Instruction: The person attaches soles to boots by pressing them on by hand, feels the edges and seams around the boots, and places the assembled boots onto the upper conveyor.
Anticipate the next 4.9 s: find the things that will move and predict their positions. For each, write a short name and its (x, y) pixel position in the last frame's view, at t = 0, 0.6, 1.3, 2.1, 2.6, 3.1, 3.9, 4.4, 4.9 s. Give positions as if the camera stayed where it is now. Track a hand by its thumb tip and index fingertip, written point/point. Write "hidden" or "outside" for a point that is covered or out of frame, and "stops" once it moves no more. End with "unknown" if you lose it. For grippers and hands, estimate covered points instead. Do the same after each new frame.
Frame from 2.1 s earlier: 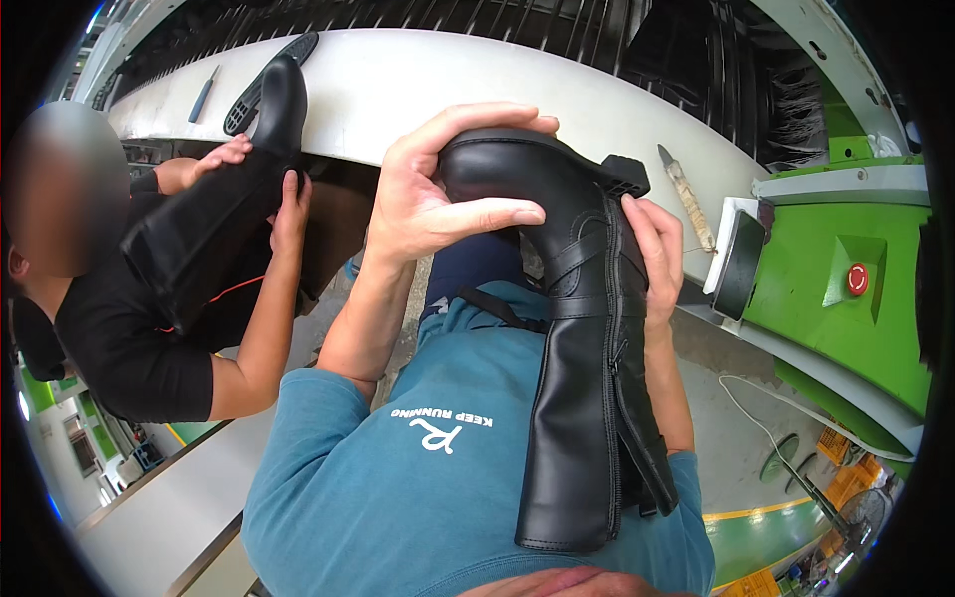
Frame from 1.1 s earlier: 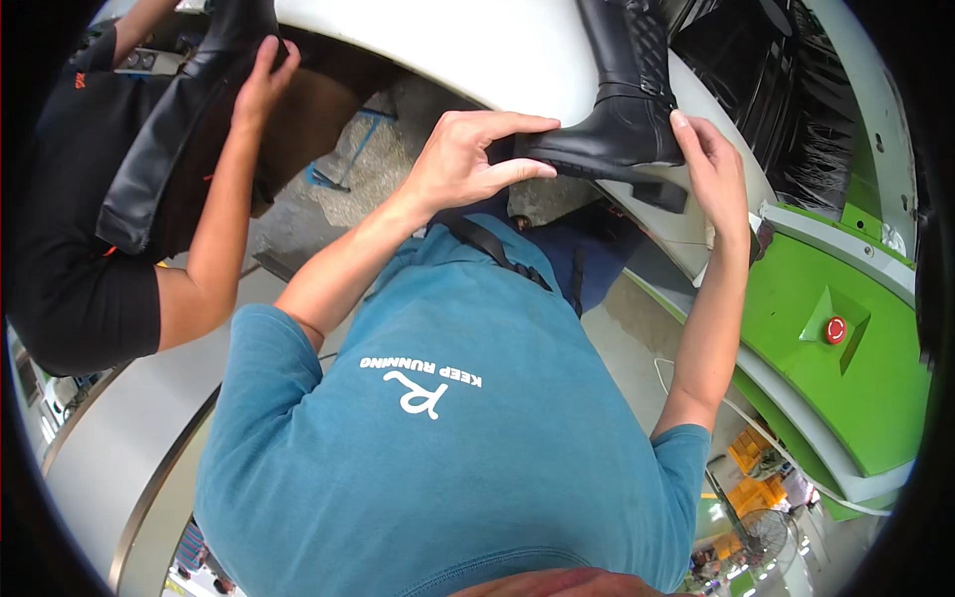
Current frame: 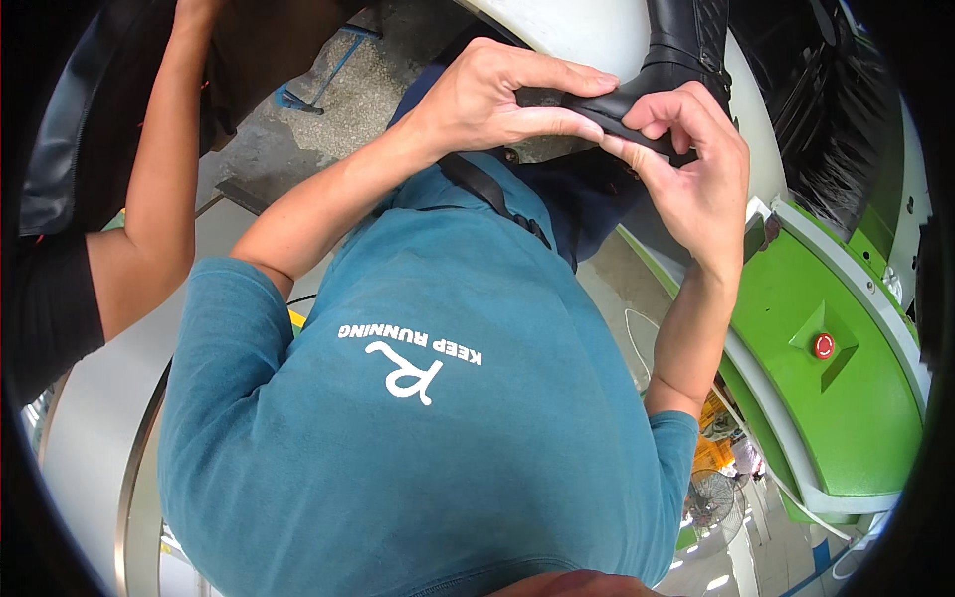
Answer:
black quilted buckle boot: (683, 63) (685, 75) (698, 73) (722, 45) outside outside outside outside outside
left hand: (575, 129)/(603, 87) (575, 130)/(605, 91) (633, 150)/(645, 109) (633, 146)/(664, 115) (754, 70)/(824, 41) (742, 53)/outside (754, 82)/(772, 10) (722, 70)/outside (728, 90)/(754, 11)
right hand: (619, 142)/(639, 120) (630, 143)/(684, 106) (663, 156)/(685, 141) (739, 110)/(737, 88) (851, 149)/(824, 94) (822, 99)/(765, 35) (825, 102)/(788, 50) (813, 81)/(775, 41) (812, 90)/(775, 45)

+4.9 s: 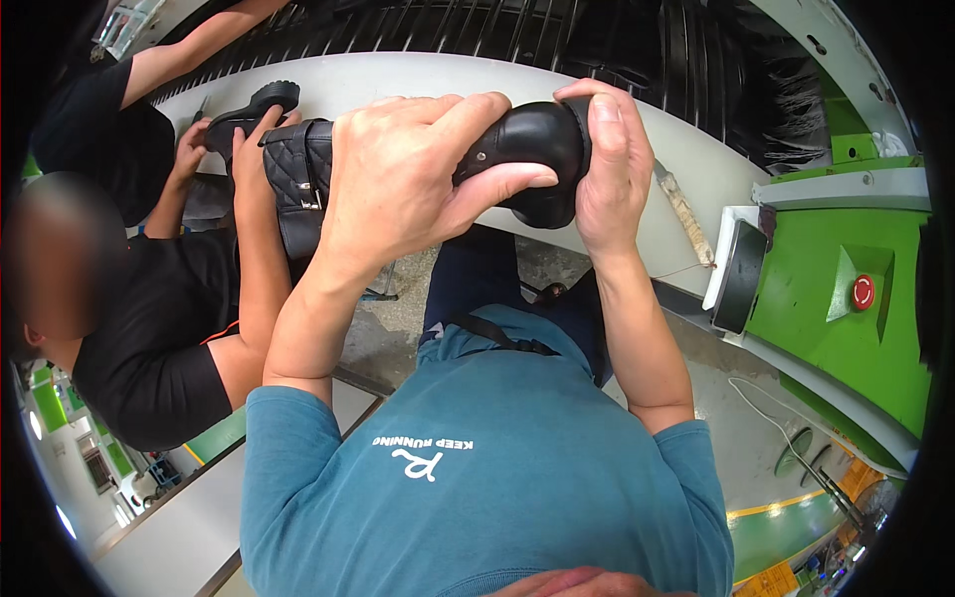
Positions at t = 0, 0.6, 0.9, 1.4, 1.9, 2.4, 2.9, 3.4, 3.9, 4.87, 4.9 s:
black quilted buckle boot: (455, 161) (460, 215) (465, 211) (495, 189) (521, 196) (525, 201) (528, 195) (524, 167) (534, 180) stops
left hand: (532, 183)/(498, 113) (542, 272)/(522, 182) (547, 268)/(534, 179) (480, 219)/(501, 184) (519, 263)/(493, 205) (529, 262)/(497, 201) (525, 262)/(496, 199) (537, 269)/(487, 195) (506, 264)/(481, 222) (518, 250)/(513, 217) (517, 250)/(512, 218)
right hand: (597, 103)/(560, 99) (632, 220)/(609, 169) (616, 213)/(609, 173) (531, 288)/(564, 199) (566, 253)/(556, 237) (562, 250)/(584, 197) (585, 249)/(593, 155) (544, 268)/(567, 133) (549, 266)/(550, 237) (543, 255)/(557, 219) (542, 254)/(559, 212)

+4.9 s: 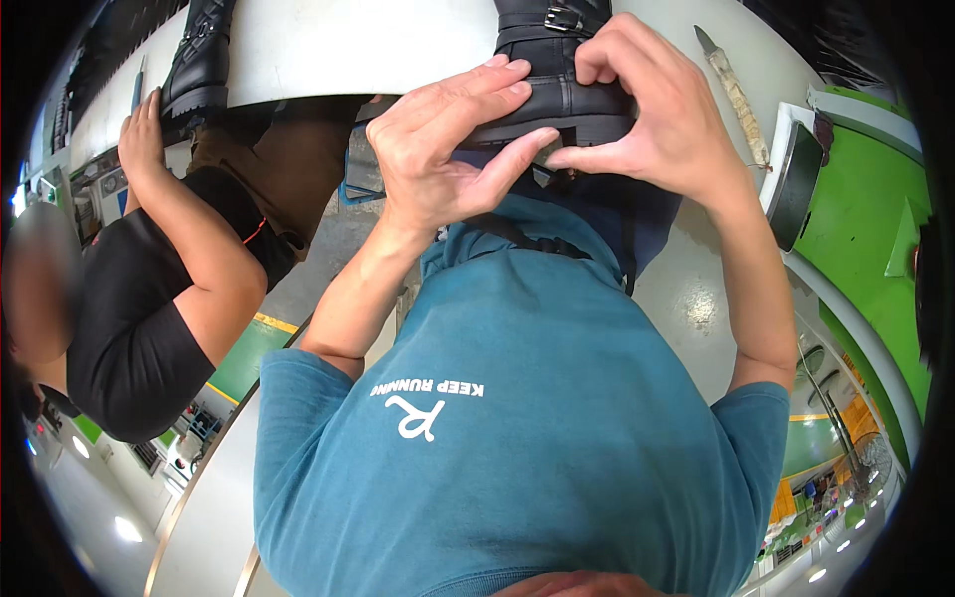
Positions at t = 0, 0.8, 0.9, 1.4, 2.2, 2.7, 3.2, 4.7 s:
black quilted buckle boot: (549, 42) (604, 30) (633, 30) (771, 43) (466, 207) (496, 204) hidden hidden
left hand: (529, 130)/(520, 89) (498, 158)/(458, 71) (486, 196)/(454, 89) (504, 113)/outside (533, 187)/(490, 132) (540, 193)/(499, 163) unknown
right hand: (564, 135)/(587, 80) (636, 61)/(631, 29) (683, 76)/(673, 29) (743, 121)/(767, 72) (607, 22)/outside (590, 49)/(596, 10) (581, 59)/outside (568, 52)/(574, 32)

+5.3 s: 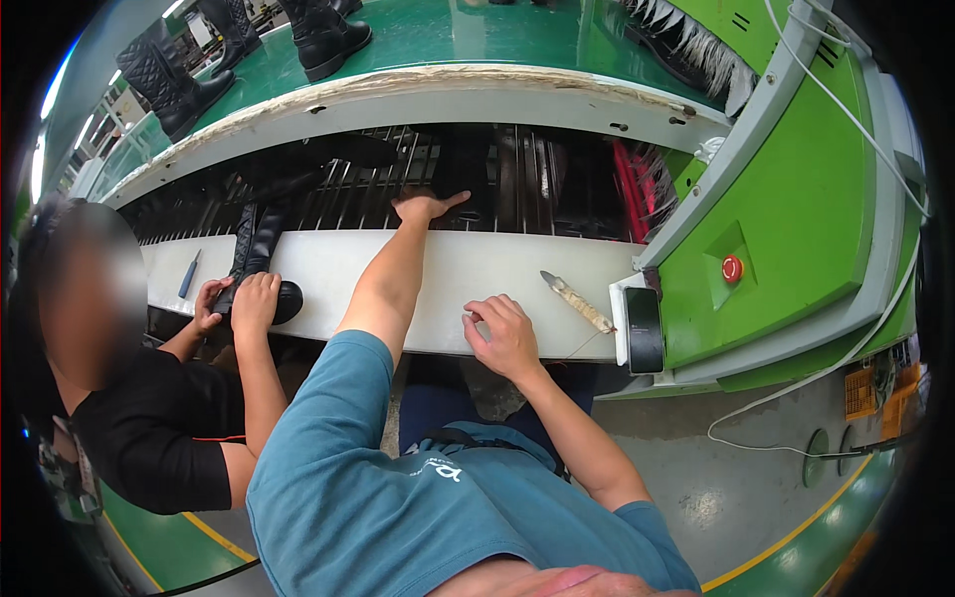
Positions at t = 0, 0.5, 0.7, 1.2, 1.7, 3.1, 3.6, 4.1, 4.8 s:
black quilted buckle boot: (466, 172) (466, 172) (475, 176) (452, 201) (450, 221) (460, 300) (428, 300) (456, 318) (460, 319)
left hand: (470, 198)/(420, 185) (451, 179)/(426, 180) (459, 161)/(451, 181) (427, 124)/(425, 149) (462, 50)/(464, 86) (485, 225)/(456, 241) (363, 194)/(427, 199) (460, 193)/(453, 195) (486, 219)/(423, 255)
right hand: (470, 320)/(470, 312) (470, 319)/(470, 315) (477, 318)/(476, 315) (478, 305)/(524, 263) (483, 302)/(510, 262) outside (506, 161)/(506, 132) (436, 269)/(457, 280) (460, 249)/(431, 251)

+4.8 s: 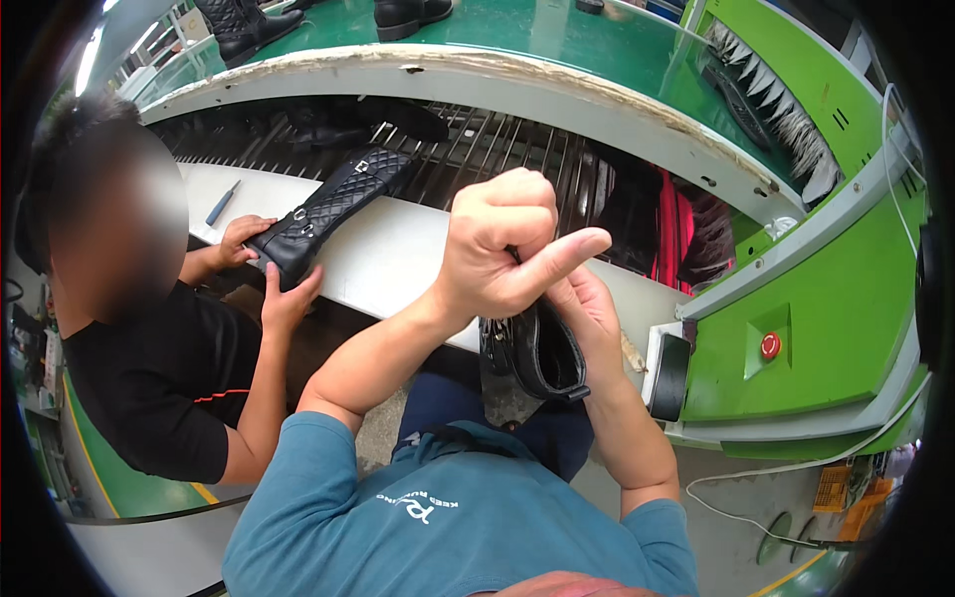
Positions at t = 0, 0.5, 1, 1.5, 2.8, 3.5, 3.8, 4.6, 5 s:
black quilted buckle boot: (534, 336) (535, 331) (487, 306) (533, 394) (542, 371) (553, 379) (550, 380) (536, 377) (535, 357)
left hand: (596, 245)/(517, 261) (563, 228)/(478, 253) (372, 185)/(474, 156) (556, 376)/(553, 378) (573, 272)/(570, 230) (587, 284)/(595, 235) (572, 284)/(578, 236) (540, 272)/(540, 229) (552, 229)/(550, 194)
right hand: (553, 264)/(518, 256) (534, 292)/(531, 315) (528, 300)/(523, 325) (533, 266)/(532, 257) (561, 282)/(600, 242) (575, 288)/(612, 251) (562, 285)/(593, 252) (515, 291)/(560, 241) (535, 257)/(553, 222)

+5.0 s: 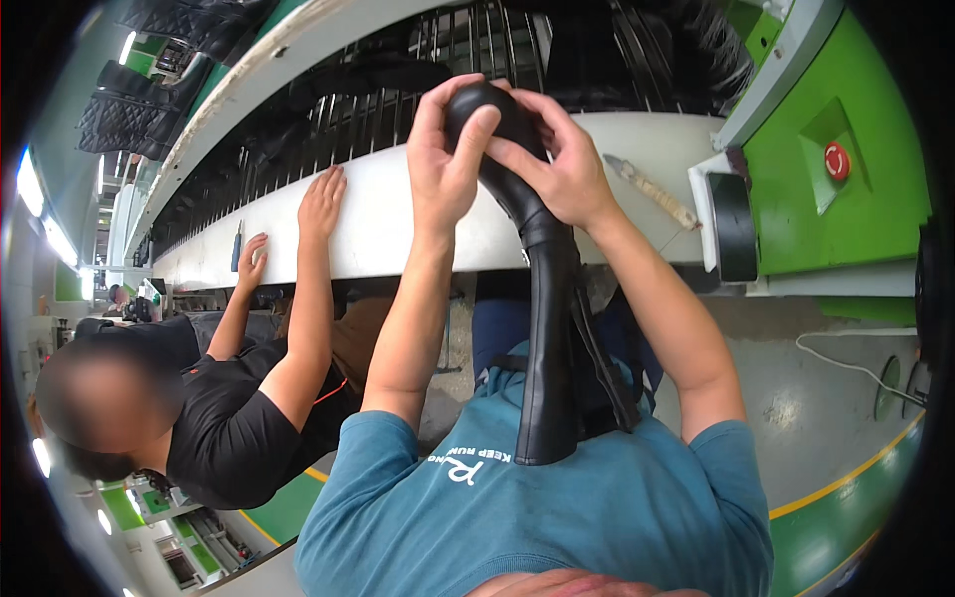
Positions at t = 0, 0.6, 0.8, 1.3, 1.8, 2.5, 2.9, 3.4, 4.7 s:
black quilted buckle boot: (546, 261) (570, 250) (604, 257) (604, 271) (605, 285) (620, 272) (626, 266) (697, 247) (633, 272)
black rubber sole: hidden outside outside outside hidden hidden hidden (455, 101) (510, 216)
left hand: (493, 112)/(475, 76) (519, 81)/(509, 60) outside outside unknown
right hand: (494, 152)/(504, 103) (580, 160)/(541, 173) (617, 164)/(573, 181) (615, 186)/(586, 213) (608, 184)/(574, 209) (614, 185)/(581, 208) (629, 168)/(578, 185) (658, 163)/(606, 169) (589, 186)/(590, 150)

